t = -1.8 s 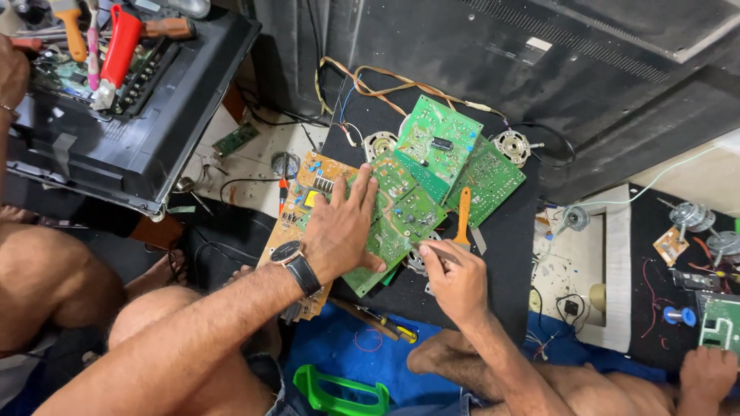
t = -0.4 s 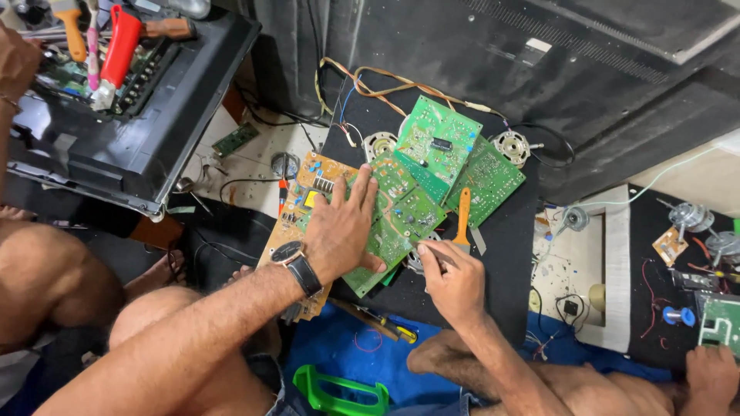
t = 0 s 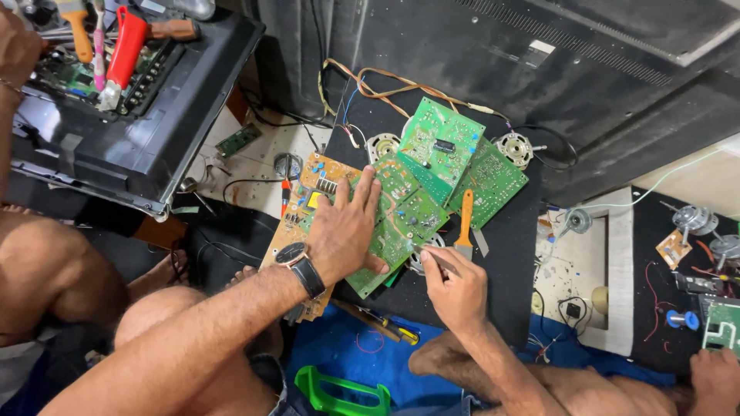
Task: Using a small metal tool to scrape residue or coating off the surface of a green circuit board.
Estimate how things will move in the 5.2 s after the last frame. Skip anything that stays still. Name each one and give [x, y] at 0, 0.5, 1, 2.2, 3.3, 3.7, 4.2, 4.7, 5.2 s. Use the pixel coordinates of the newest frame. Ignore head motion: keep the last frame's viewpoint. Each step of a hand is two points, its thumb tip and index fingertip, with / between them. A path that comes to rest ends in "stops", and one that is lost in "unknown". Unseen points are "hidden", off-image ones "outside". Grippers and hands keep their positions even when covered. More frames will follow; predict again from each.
small flat metal scraping blade: [438, 259] [426, 266] [422, 267] [413, 275] [412, 276] [415, 276] [415, 273] [416, 278] [451, 239]
large green circuit board: [386, 228] [386, 228] [385, 230] [384, 230] [385, 231] [384, 232] [384, 230] [384, 231] [357, 240]
left hand: [388, 275]/[374, 180] [387, 275]/[373, 179] [387, 275]/[373, 181] [389, 274]/[372, 180] [388, 274]/[370, 179] [394, 276]/[363, 185] [394, 275]/[362, 184] [399, 274]/[367, 186] [375, 277]/[341, 192]
right hand: [425, 253]/[419, 252] [416, 256]/[413, 254] [413, 254]/[413, 249] [406, 258]/[409, 254] [410, 262]/[411, 259] [415, 260]/[414, 256] [415, 267]/[413, 253] [411, 255]/[413, 263] [440, 236]/[438, 235]

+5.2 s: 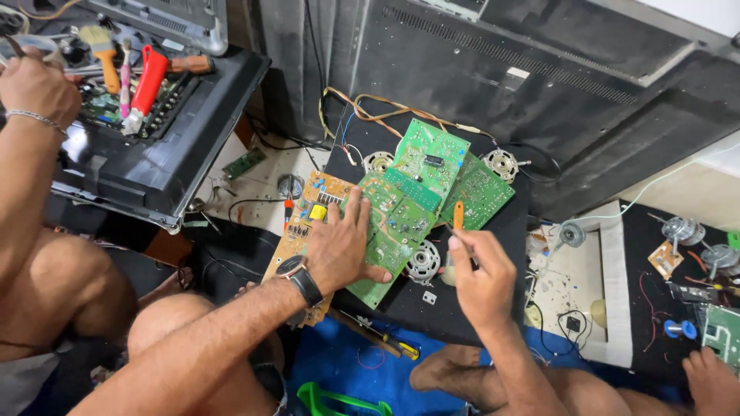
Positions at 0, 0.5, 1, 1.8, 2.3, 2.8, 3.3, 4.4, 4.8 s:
small flat metal scraping blade: [462, 242] [433, 237] [496, 251] [442, 260] [419, 231] [422, 217] [431, 228] [429, 236] [428, 234]
large green circuit board: [378, 236] [374, 257] [374, 257] [374, 257] [335, 226] [370, 188] [368, 194] [368, 206] [367, 206]
left hand: [391, 278]/[362, 198] outside [156, 282]/[172, 283] [270, 273]/[248, 280] [344, 190]/[329, 169] [371, 237]/[371, 173] [370, 254]/[376, 185] [369, 264]/[377, 196] [370, 265]/[377, 197]
right hand: [453, 239]/[451, 238] [422, 236]/[420, 230] [475, 241]/[475, 239] [423, 263]/[425, 256] [406, 236]/[402, 233] [409, 215]/[403, 209] [417, 229]/[412, 225] [418, 237]/[411, 235] [416, 235]/[409, 235]

